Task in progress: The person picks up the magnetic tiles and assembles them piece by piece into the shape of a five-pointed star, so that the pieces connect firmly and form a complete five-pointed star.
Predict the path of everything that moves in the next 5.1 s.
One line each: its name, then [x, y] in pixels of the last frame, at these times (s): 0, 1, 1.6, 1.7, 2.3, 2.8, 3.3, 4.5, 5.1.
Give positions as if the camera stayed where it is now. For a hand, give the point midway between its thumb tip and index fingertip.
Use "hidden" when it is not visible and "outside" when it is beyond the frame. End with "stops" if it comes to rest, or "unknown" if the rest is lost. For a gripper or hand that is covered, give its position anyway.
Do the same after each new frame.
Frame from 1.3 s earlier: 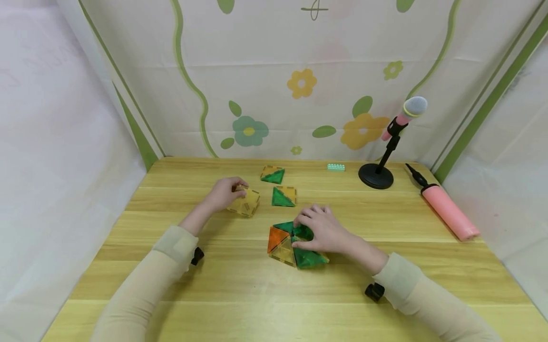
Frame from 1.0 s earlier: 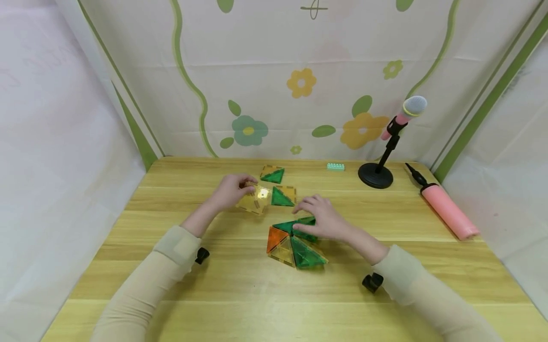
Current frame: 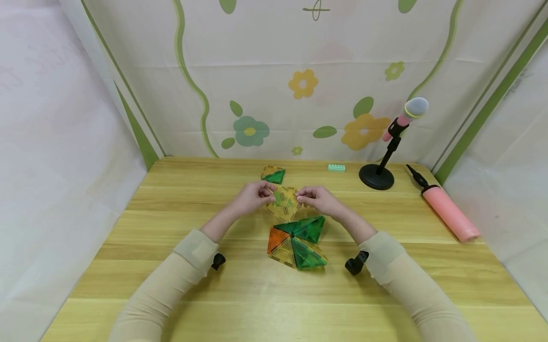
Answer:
yellow magnetic tile pair: [284, 202] [285, 217] [282, 217] [281, 217] [283, 216] [297, 213] hidden [315, 222] [315, 222]
green and yellow magnetic tile pair: [285, 196] [285, 196] [285, 196] [286, 195] [277, 196] [260, 195] [254, 195] [279, 193] [289, 197]
left hand: [275, 196] [278, 209] [275, 190] [277, 190] [272, 193] [253, 193] [248, 193] [279, 181] [284, 187]
right hand: [297, 199] [294, 218] [294, 229] [293, 234] [296, 236] [300, 235] [298, 233] [297, 193] [303, 195]

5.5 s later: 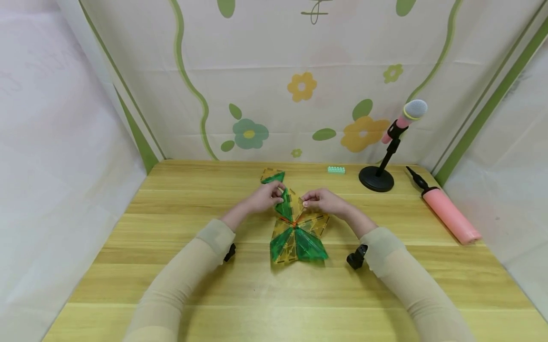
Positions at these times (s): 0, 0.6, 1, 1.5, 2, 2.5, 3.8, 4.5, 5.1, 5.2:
yellow magnetic tile pair: [315, 224] [315, 224] [315, 224] [313, 225] [315, 227] hidden [312, 245] stops
green and yellow magnetic tile pair: [289, 206] [288, 211] [288, 210] [288, 209] [294, 206] [304, 210] hidden hidden [311, 216] [311, 216]
green and yellow magnetic tile pair: [273, 176] [273, 176] [273, 176] [272, 177] [261, 182] [255, 191] [251, 192] [252, 190] [270, 181] [275, 181]
left hand: [285, 196] [283, 194] [271, 181] [266, 187] [257, 194] [249, 197] [246, 190] [245, 187] [263, 178] [268, 178]
right hand: [302, 204] [299, 209] [299, 213] [295, 230] [298, 229] [299, 228] [293, 227] [294, 225] [298, 193] [297, 188]

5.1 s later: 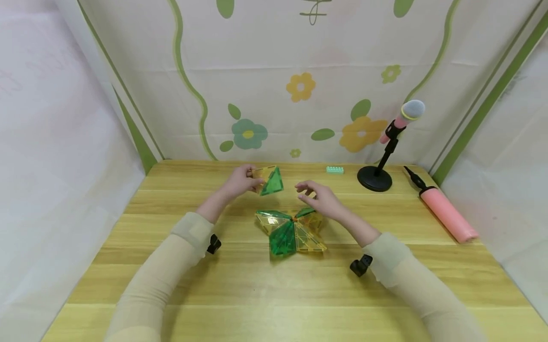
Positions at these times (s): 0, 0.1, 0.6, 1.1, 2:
green and yellow magnetic tile pair: [269, 181] [274, 181] [287, 192] [290, 198] [290, 203]
left hand: [262, 178] [267, 178] [277, 184] [282, 190] [272, 198]
right hand: [297, 192] [296, 188] [299, 186] [301, 192] [311, 202]

